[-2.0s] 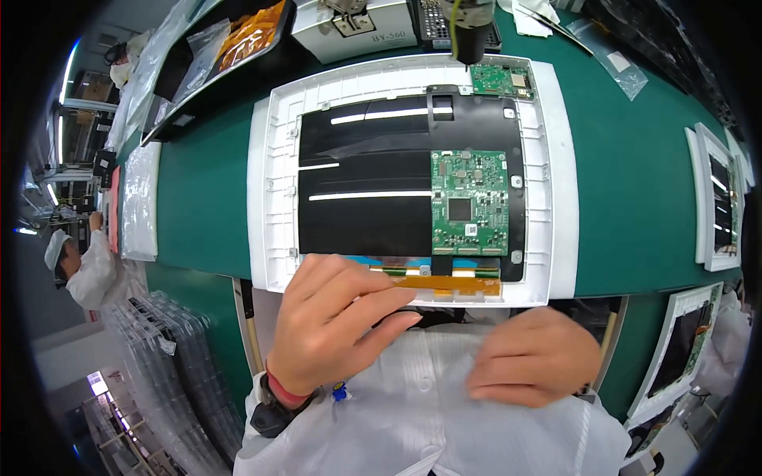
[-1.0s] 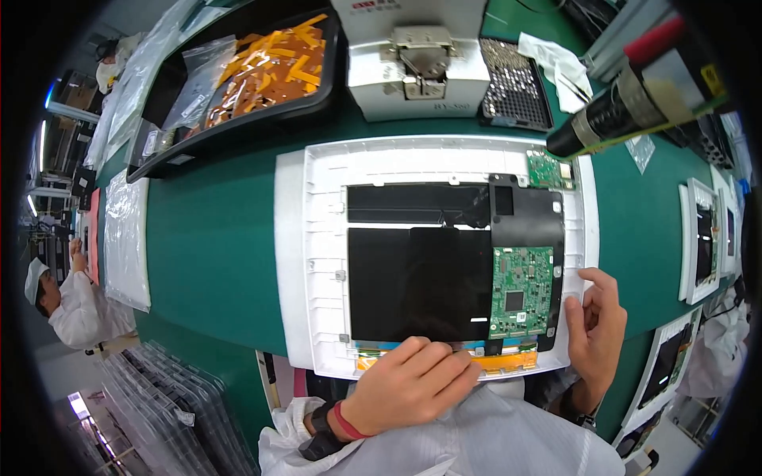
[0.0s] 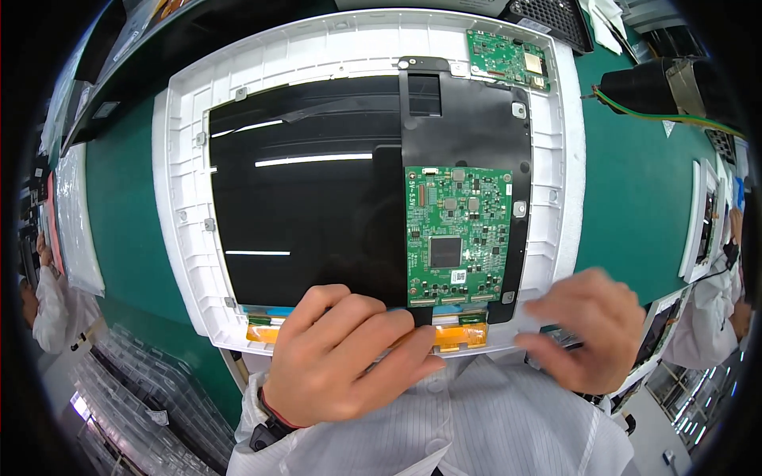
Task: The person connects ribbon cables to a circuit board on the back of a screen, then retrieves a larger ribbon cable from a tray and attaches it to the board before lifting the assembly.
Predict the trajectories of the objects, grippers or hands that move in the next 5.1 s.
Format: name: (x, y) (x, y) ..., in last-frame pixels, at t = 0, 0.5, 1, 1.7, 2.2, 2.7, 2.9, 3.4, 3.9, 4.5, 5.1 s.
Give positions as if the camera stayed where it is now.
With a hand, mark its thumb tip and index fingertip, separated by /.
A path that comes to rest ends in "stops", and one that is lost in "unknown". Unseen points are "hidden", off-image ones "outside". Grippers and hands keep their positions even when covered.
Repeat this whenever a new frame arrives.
left hand: (436, 365)/(422, 334) (437, 366)/(417, 338) (428, 345)/(420, 325) (438, 334)/(437, 320) (448, 324)/(435, 314) (434, 324)/(432, 312) (437, 329)/(434, 314) (442, 330)/(445, 314) (443, 344)/(441, 324) (435, 335)/(450, 316) (435, 335)/(442, 320)
right hand: (528, 319)/(554, 277) (491, 346)/(499, 331) (491, 323)/(496, 318) (489, 325)/(493, 319) (494, 326)/(498, 312) (485, 326)/(483, 302) (485, 325)/(484, 303) (485, 339)/(481, 310) stops

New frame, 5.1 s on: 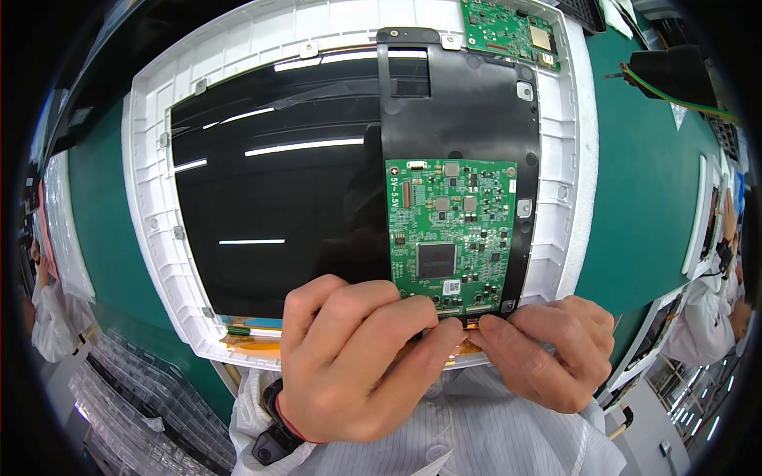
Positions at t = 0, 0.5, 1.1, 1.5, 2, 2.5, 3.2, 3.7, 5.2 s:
left hand: (440, 339)/(448, 327) (441, 335)/(441, 325) (430, 341)/(440, 321) (420, 342)/(411, 328) (401, 335)/(376, 327) (404, 333)/(371, 328) (408, 335)/(377, 327) (406, 333)/(374, 325) (434, 339)/(420, 327)
right hand: (492, 339)/(490, 316) (488, 336)/(488, 312) (489, 337)/(490, 313) (487, 338)/(492, 314) (491, 339)/(491, 314) (489, 340)/(489, 316) (490, 332)/(487, 316) (483, 324)/(507, 318) (478, 325)/(498, 321)

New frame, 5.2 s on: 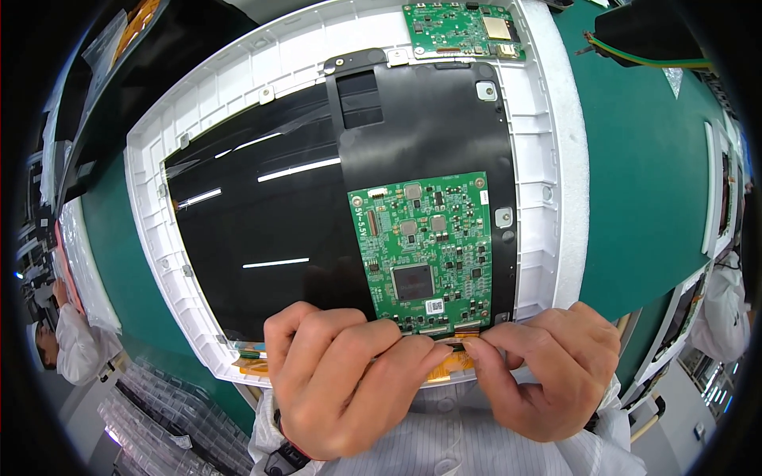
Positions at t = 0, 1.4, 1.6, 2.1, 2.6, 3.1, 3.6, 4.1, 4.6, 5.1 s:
left hand: (436, 354)/(417, 345) (448, 344)/(428, 342) (450, 340)/(425, 342) (457, 340)/(426, 343) (459, 340)/(425, 342) (454, 337)/(426, 340) (447, 335)/(428, 338) (455, 337)/(427, 340) (460, 335)/(426, 341) (449, 336)/(424, 342)
right hand: (477, 339)/(494, 335) (481, 334)/(496, 329) (482, 335)/(497, 331) (494, 333)/(496, 315) (493, 347)/(488, 317) (490, 338)/(492, 317) (490, 334)/(492, 319) (492, 341)/(494, 319) (490, 350)/(494, 320) (492, 341)/(485, 319)

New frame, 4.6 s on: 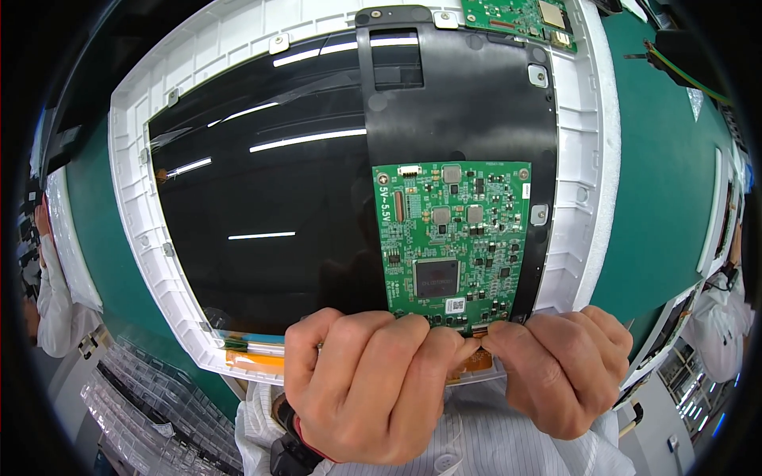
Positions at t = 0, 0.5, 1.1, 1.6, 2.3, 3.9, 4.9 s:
left hand: (466, 333)/(432, 339) (455, 334)/(431, 341) (453, 338)/(436, 340) (460, 341)/(439, 339) (455, 336)/(441, 338) (457, 332)/(436, 335) (435, 357)/(421, 354)
right hand: (495, 350)/(506, 322) (498, 341)/(498, 320) (517, 368)/(523, 327) (494, 335)/(512, 335) (489, 332)/(505, 332) (506, 342)/(503, 317) (521, 338)/(539, 319)

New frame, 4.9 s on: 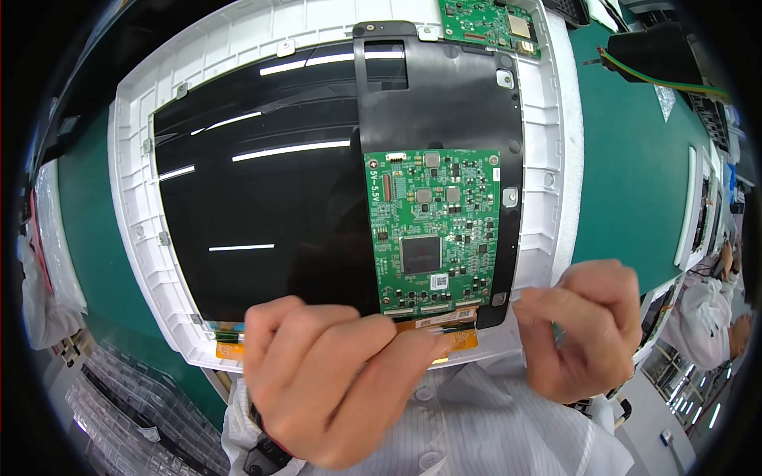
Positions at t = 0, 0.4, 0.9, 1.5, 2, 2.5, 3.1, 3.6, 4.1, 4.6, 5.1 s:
short orange ribbon cable: (426, 321) (426, 321) (426, 321) (441, 322) (436, 324) (426, 329) (426, 325) (428, 324) (435, 323) (436, 324) (440, 329)
left hand: (423, 342)/(410, 334) (411, 379)/(392, 356) (407, 372)/(390, 346) (418, 344)/(402, 328) (429, 343)/(398, 331) (413, 352)/(380, 333) (405, 347)/(375, 329) unknown
right hand: (504, 322)/(519, 295) (474, 325)/(499, 311) (462, 350)/(459, 339) (458, 353)/(451, 325) (457, 341)/(450, 314) (460, 342)/(451, 317) (458, 337)/(454, 317) (459, 335)/(451, 311) (456, 336)/(453, 308) (461, 343)/(453, 313) (458, 352)/(454, 319)

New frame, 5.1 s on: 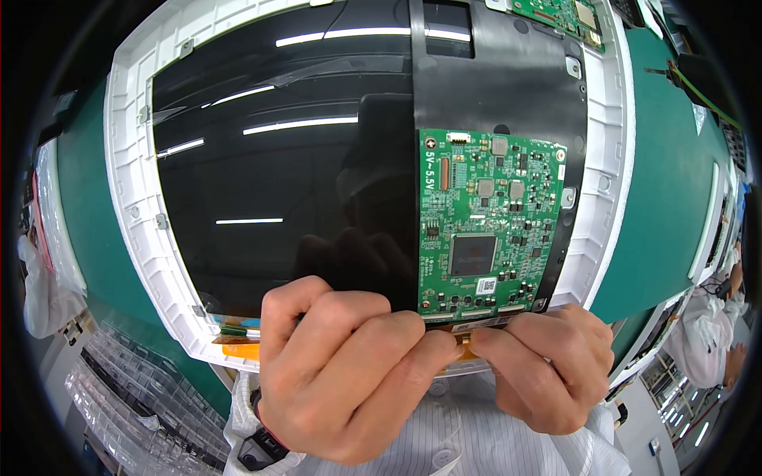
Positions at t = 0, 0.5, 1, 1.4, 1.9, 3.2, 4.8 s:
left hand: (447, 352)/(425, 342) (442, 344)/(425, 338) (442, 345)/(426, 334) (445, 348)/(428, 338) (440, 346)/(426, 333) (438, 340)/(428, 333) (442, 339)/(422, 337)
right hand: (483, 355)/(486, 325) (486, 342)/(505, 320) (485, 336)/(505, 318) (473, 333)/(504, 319) (473, 337)/(503, 317) (478, 328)/(503, 316) (470, 325)/(503, 321)

